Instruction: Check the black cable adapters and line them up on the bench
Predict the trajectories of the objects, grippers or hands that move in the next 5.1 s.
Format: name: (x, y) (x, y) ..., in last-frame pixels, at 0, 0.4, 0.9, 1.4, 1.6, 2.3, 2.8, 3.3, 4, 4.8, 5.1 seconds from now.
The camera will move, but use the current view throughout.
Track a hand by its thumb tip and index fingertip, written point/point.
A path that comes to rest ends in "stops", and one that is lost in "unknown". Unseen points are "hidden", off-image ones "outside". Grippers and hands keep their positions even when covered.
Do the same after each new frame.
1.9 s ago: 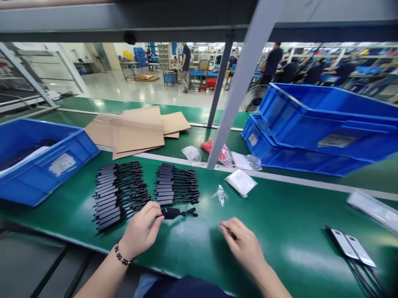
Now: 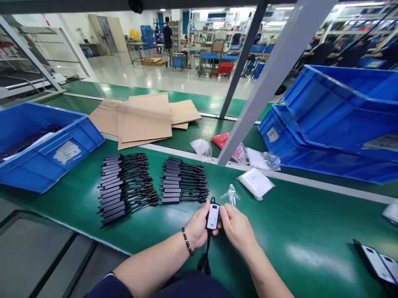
black cable adapter with silver face: (213, 216) (213, 216) (213, 215) (211, 213) (210, 211) (221, 216) (354, 258) (363, 259) stops
black cable adapter with silver face: (170, 199) (170, 199) (170, 199) (170, 199) (170, 199) (170, 199) (170, 199) (173, 204) (213, 211) (218, 213) (219, 214)
clear protective film strip: hidden hidden hidden (222, 224) (229, 193) hidden hidden hidden hidden hidden hidden
left hand: (208, 200)/(221, 211) (207, 200)/(220, 211) (207, 200)/(220, 210) (204, 198)/(216, 209) (203, 197)/(214, 207) (214, 212)/(221, 210) (168, 213)/(161, 205) (162, 212)/(164, 214) (213, 197)/(213, 198) (214, 204)/(222, 207) (215, 204)/(223, 207)
right hand: (221, 208)/(224, 219) (221, 208)/(223, 218) (221, 207)/(224, 218) (227, 208)/(229, 222) (231, 193)/(237, 200) (231, 238)/(236, 252) (373, 285)/(376, 297) (280, 244)/(279, 246) (216, 238)/(220, 249) (229, 210)/(230, 216) (228, 208)/(230, 216)

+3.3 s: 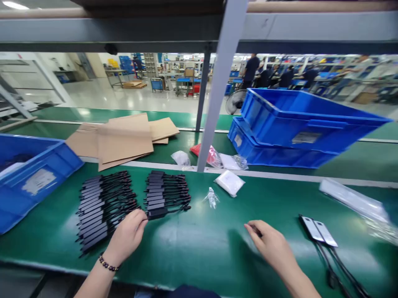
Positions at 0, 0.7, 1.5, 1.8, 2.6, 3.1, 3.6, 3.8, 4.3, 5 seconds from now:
black cable adapter with silver face: (157, 213) (193, 211) (199, 213) (199, 213) (198, 212) (199, 212) (198, 212) (198, 212) (199, 213) (193, 207)
left hand: (146, 221)/(148, 223) (188, 196)/(190, 198) (193, 204)/(200, 206) (193, 204)/(201, 205) (192, 203)/(199, 205) (192, 203)/(199, 205) (192, 203)/(199, 204) (192, 203)/(198, 204) (192, 203)/(199, 204) (187, 200)/(195, 201)
right hand: (248, 227)/(248, 230) (196, 234)/(201, 243) (206, 207)/(208, 213) (205, 206)/(208, 213) (205, 204)/(208, 212) (204, 203)/(207, 212) (203, 202)/(206, 213) (204, 203)/(207, 213) (203, 202)/(207, 212) (213, 193)/(219, 195)

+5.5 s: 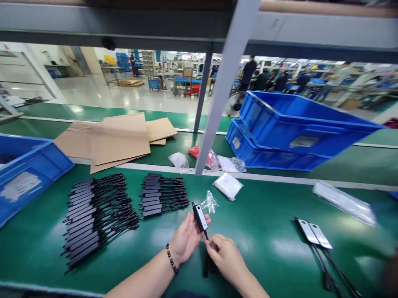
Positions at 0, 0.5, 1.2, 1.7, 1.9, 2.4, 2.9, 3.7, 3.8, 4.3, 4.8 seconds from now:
black cable adapter with silver face: (201, 218) (286, 229) (300, 231) stops
black cable adapter with silver face: (152, 213) (152, 213) (159, 221) (193, 217) (197, 218) (195, 221) (195, 221) (190, 215) (190, 215) (197, 217) (285, 229)
left hand: (191, 213)/(205, 212) (151, 223)/(149, 216) (148, 226)/(150, 229) (187, 203)/(189, 201) (188, 207)/(201, 209) (187, 209)/(200, 213) (186, 208)/(200, 213) (183, 206)/(194, 209) (183, 206)/(194, 209) (185, 211)/(201, 209) (213, 245)/(219, 239)
right hand: (209, 241)/(211, 253) (303, 255)/(306, 263) (218, 235)/(214, 235) (194, 241)/(202, 255) (199, 242)/(206, 249) (202, 213)/(205, 219) (201, 211)/(204, 218) (208, 200)/(214, 206) (208, 199)/(215, 203) (204, 241)/(206, 251) (292, 250)/(295, 259)

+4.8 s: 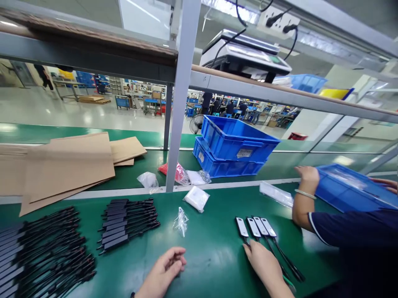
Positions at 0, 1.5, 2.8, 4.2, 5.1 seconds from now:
black cable adapter with silver face: (242, 227) hidden (258, 229) stops
black cable adapter with silver face: (116, 242) (116, 243) (169, 233) (169, 244) (162, 238)
left hand: (181, 261)/(187, 252) (99, 254)/(101, 254) (166, 239)/(163, 244) (157, 227)/(170, 233) (150, 225)/(163, 227)
right hand: (248, 244)/(251, 252) (208, 232)/(209, 225) (169, 268)/(171, 284) (171, 229)/(175, 239) (179, 213)/(185, 215)

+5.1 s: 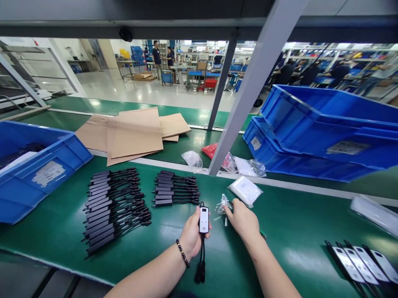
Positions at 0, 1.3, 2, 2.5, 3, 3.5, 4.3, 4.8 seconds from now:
black cable adapter with silver face: (204, 219) (337, 262) stops
black cable adapter with silver face: (164, 202) (164, 202) (170, 208) (204, 235) (214, 225) (216, 230) (212, 224) (209, 219)
left hand: (197, 207)/(209, 213) (156, 211)/(154, 207) (165, 213)/(166, 215) (205, 213)/(201, 220) (207, 214)/(221, 221) (208, 217)/(220, 226) (206, 214)/(215, 223) (200, 211)/(216, 219)
right hand: (227, 204)/(232, 207) (311, 274)/(316, 275) (226, 250)/(225, 247) (208, 262)/(210, 278) (221, 248)/(223, 250) (225, 223)/(227, 232) (228, 220)/(232, 234) (226, 225)/(228, 230)

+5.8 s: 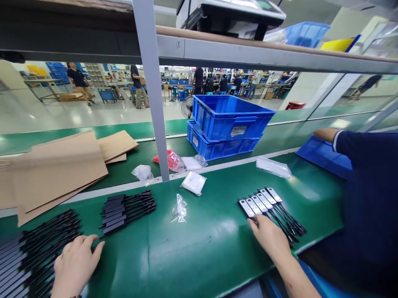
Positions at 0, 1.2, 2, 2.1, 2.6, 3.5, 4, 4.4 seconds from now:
black cable adapter with silver face: (246, 209) (231, 209) (231, 209) (231, 209) (231, 209) hidden hidden hidden
black cable adapter with silver face: (114, 228) (165, 229) (170, 229) (170, 229) (171, 230) (170, 229) stops
left hand: (101, 240)/(98, 237) (151, 215)/(154, 214) (157, 220)/(171, 220) (156, 220)/(171, 220) (156, 221)/(170, 221) (156, 220)/(168, 220) (152, 220)/(166, 219) (152, 219)/(166, 218)
right hand: (251, 220)/(255, 224) (169, 253)/(178, 264) (172, 219)/(176, 226) (171, 219)/(176, 225) (171, 218)/(176, 226) (170, 219)/(176, 227) (169, 213)/(173, 219) (167, 214)/(173, 221)

